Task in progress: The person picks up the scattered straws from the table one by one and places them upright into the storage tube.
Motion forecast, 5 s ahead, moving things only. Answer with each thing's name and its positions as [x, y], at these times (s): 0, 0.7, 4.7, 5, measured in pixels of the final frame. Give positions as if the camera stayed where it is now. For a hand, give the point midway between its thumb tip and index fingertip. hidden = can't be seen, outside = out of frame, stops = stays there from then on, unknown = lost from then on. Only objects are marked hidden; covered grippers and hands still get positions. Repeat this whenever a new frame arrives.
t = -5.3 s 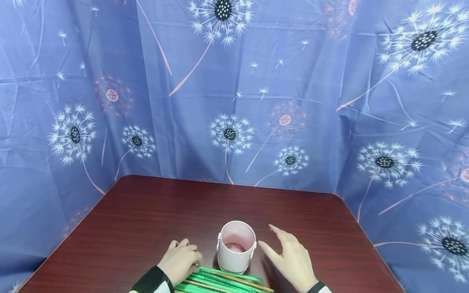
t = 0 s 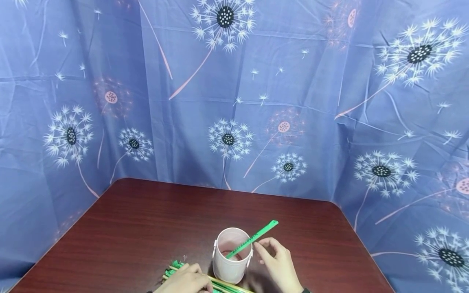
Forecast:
blue wrapped straw: hidden [235, 235] [256, 239] [257, 236]
left hand: [212, 292] [222, 254] outside outside
right hand: [259, 245] [252, 246] [262, 235] [262, 232]

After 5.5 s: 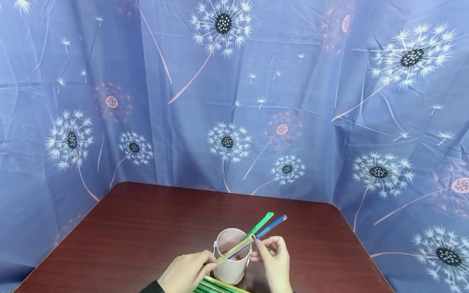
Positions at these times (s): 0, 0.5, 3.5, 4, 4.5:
tan wrapped straw: [228, 255] [241, 244] [253, 240] stops
left hand: [218, 266] [228, 258] outside outside [215, 289]
right hand: [262, 242] [243, 246] [258, 242] [261, 244] [258, 247]

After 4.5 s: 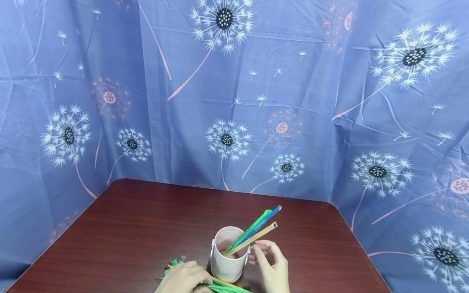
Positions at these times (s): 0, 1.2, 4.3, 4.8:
green wrapped straw: [213, 286] [216, 272] [254, 239] [250, 242]
left hand: [213, 288] [220, 277] unknown
right hand: [257, 245] [230, 266] [267, 236] [258, 242]

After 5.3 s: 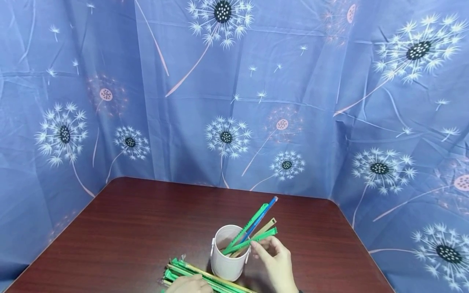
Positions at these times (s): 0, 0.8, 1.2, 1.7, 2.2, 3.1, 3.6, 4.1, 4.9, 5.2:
green wrapped straw: hidden [224, 284] [227, 272] [228, 269] [244, 256] [268, 237] [266, 238] [256, 242] [250, 245] [250, 245]
left hand: outside [221, 285] [222, 278] [221, 276] [220, 280] [207, 291] stops
right hand: [257, 244] [253, 247] [239, 262] [235, 263] [252, 247] [289, 226] [283, 229] [270, 234] [260, 240] [258, 243]

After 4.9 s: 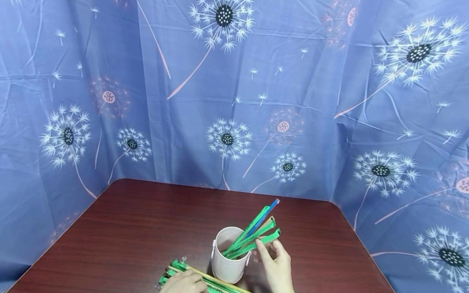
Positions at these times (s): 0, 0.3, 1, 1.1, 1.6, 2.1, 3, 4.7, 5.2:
green wrapped straw: hidden hidden [216, 278] [216, 275] [233, 256] [238, 258] [268, 238] [255, 243] [253, 244]
left hand: outside outside [211, 279] [212, 276] [217, 272] [220, 276] [213, 292] unknown
right hand: [260, 241] [259, 245] [256, 254] [255, 255] [241, 260] [245, 257] [294, 226] [268, 237] [265, 240]

